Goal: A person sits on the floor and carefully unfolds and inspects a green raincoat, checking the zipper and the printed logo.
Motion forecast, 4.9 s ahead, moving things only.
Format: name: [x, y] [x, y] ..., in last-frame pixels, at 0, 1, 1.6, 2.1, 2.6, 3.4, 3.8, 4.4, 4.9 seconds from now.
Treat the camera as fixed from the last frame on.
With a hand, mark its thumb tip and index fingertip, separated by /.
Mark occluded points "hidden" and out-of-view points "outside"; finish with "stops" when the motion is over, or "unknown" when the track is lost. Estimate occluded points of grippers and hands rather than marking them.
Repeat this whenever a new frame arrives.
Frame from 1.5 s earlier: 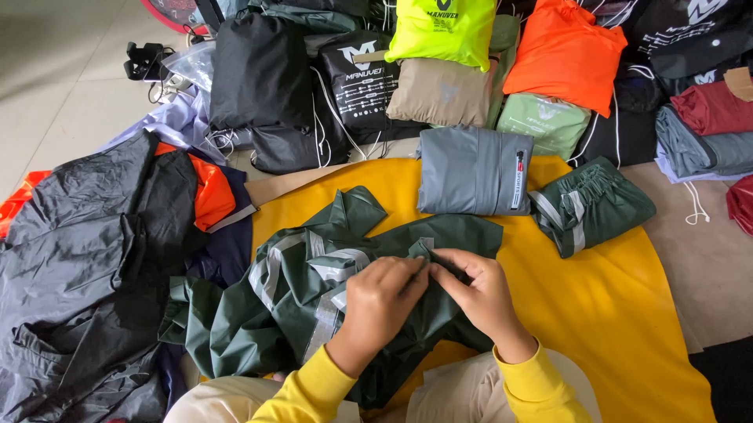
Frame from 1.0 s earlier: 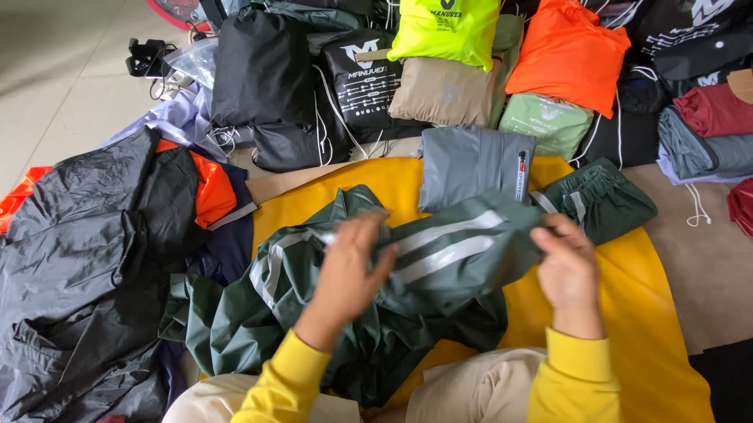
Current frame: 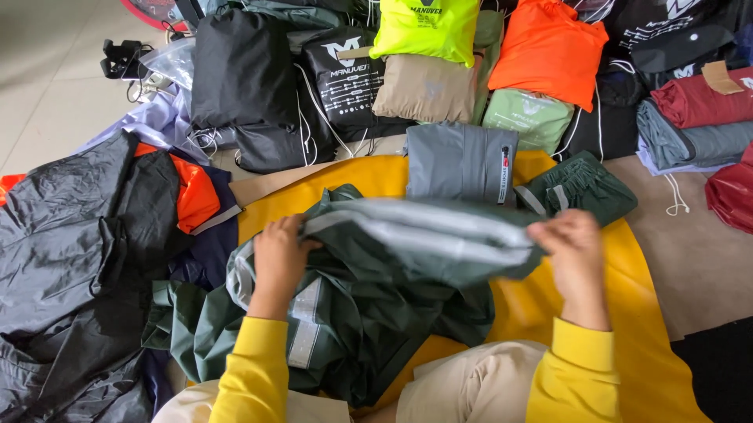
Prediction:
dark green raincoat jacket: [341, 294] [346, 304] [338, 307] [342, 304] [323, 318] [326, 322] [332, 307] outside [333, 233]
left hand: [319, 248]/[306, 222] [335, 260]/[332, 253] [391, 264]/[389, 255] [329, 253]/[327, 245] [157, 266]/[159, 243] [255, 328]/[255, 345] [304, 364]/[314, 339] outside [158, 291]/[157, 302]
right hand: [531, 226]/[559, 218] [576, 239]/[603, 219] [419, 261]/[415, 235] [476, 236]/[474, 234] [375, 412]/[369, 385] [402, 312]/[423, 282] [413, 309]/[406, 296] [495, 26]/outside [529, 264]/[520, 247]

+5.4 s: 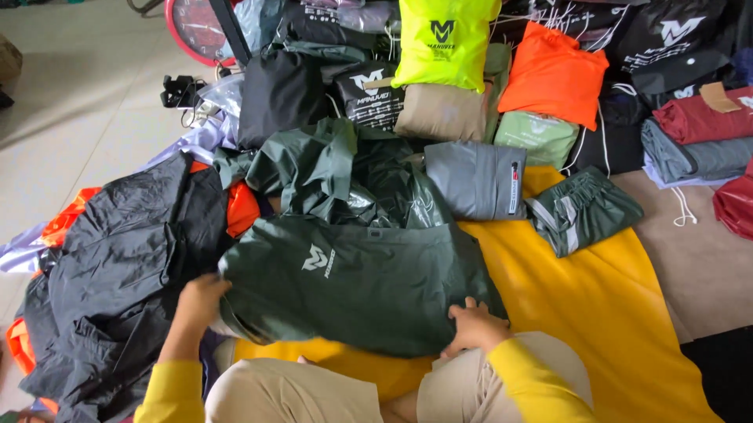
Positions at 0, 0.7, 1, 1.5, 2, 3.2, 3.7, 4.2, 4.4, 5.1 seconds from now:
dark green raincoat jacket: [353, 253] [353, 229] [348, 234] [352, 227] [351, 246] [355, 241] [348, 187] [336, 268] [341, 273] [303, 271]
green detachable raincoat hood: [363, 209] [363, 209] [365, 301] [304, 311] hidden [103, 329] stops
left hand: [226, 287]/[223, 284] [363, 286]/[357, 285] [353, 314]/[361, 290] [236, 262]/[242, 252] unknown
right hand: [449, 359]/[453, 319] [476, 251]/[483, 251] [476, 257]/[482, 254] [477, 265]/[481, 259] [457, 315]/[459, 303] [478, 237]/[493, 221] [547, 197]/[549, 170] [459, 318]/[482, 302] [456, 328]/[459, 315] [425, 295]/[437, 254]

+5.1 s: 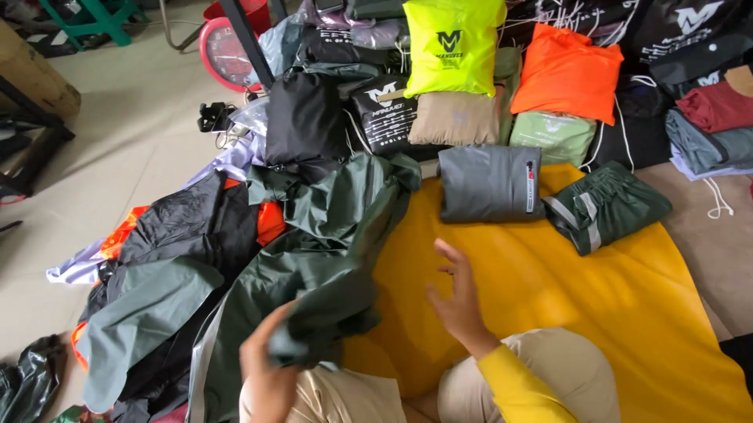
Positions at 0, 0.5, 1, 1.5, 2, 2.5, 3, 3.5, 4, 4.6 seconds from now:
dark green raincoat jacket: [308, 270] [212, 331] [373, 311] [409, 271] [388, 209] [384, 262] [376, 251] [379, 241] [377, 239] [377, 264]
left hand: [296, 389]/[290, 338] outside [85, 288]/[74, 280] [221, 170]/[207, 151] [196, 183]/[178, 187] [290, 284]/[288, 275] [333, 348]/[334, 340] [319, 284]/[318, 289] [311, 270]/[311, 280] [334, 297]/[321, 298]
right hand: [424, 291]/[433, 252] [396, 270]/[389, 251] [657, 220]/[633, 190] [571, 167]/[561, 165] [579, 176]/[571, 178] [431, 339]/[441, 326] [451, 304]/[447, 302] [463, 271]/[463, 271] [469, 263]/[469, 264] [461, 276]/[469, 277]

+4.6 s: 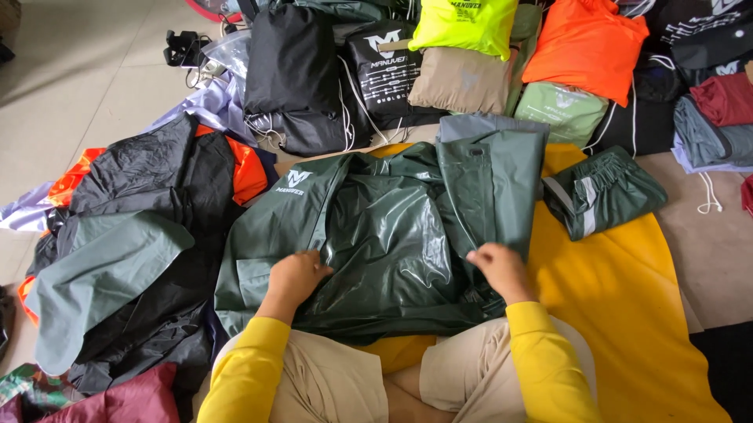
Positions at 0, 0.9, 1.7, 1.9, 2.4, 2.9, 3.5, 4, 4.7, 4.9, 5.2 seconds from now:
dark green raincoat jacket: [379, 241] [378, 246] [387, 245] [393, 245] [398, 251] [397, 251] [386, 249] [380, 249] [370, 249] stops
left hand: [331, 274]/[316, 273] [305, 275]/[298, 259] [309, 241]/[307, 238] [310, 242]/[309, 239] [337, 251]/[340, 241] [360, 251]/[372, 237] [389, 269]/[387, 259] [395, 246]/[389, 264] [366, 230]/[377, 235] [386, 247]/[381, 255] [356, 224]/[357, 249]
right hand: [468, 260]/[475, 261] [461, 313]/[472, 308] [504, 263]/[512, 259] [562, 280]/[568, 281] [506, 254]/[518, 239] [514, 245]/[516, 231] [488, 243]/[498, 254] [465, 267]/[469, 240] [398, 317]/[390, 299] [419, 258]/[428, 242] [478, 208]/[485, 211]

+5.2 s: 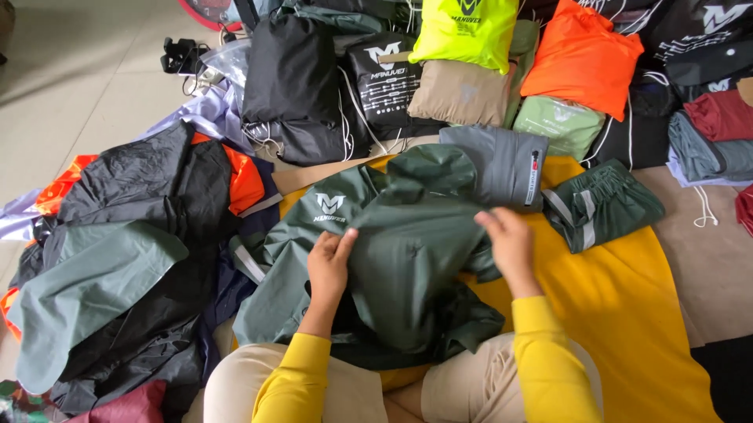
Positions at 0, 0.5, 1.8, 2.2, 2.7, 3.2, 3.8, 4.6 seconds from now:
left hand: [355, 233]/[355, 258] [380, 242]/[377, 260] [406, 269]/[412, 261] [417, 271]/[405, 259] [423, 288]/[416, 285] [386, 244]/[384, 261] [408, 266]/[404, 277] [363, 243]/[367, 241]
right hand: [474, 220]/[481, 223] [393, 298]/[419, 296] [423, 261]/[418, 253] [447, 249]/[444, 235] [491, 235]/[488, 222] [422, 278]/[440, 274] [432, 264]/[425, 261] [412, 272]/[419, 270]

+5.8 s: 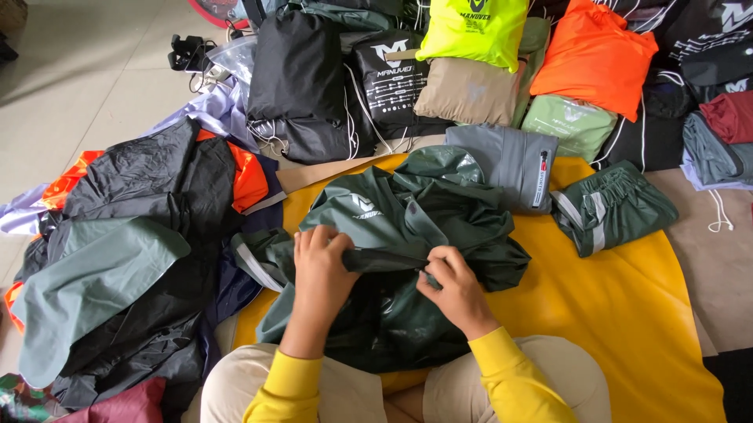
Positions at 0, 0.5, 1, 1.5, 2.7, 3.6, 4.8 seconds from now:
left hand: [366, 272]/[352, 254] [364, 273]/[383, 244] [385, 285]/[378, 269] [395, 264]/[395, 261] [405, 268]/[405, 261] [407, 270]/[403, 265] [410, 297]/[417, 290]
right hand: [419, 270]/[430, 275] [402, 296]/[414, 297] [406, 289]/[417, 288] [429, 264]/[428, 258] [416, 274]/[419, 277] [415, 274]/[416, 275] [427, 286]/[421, 286]

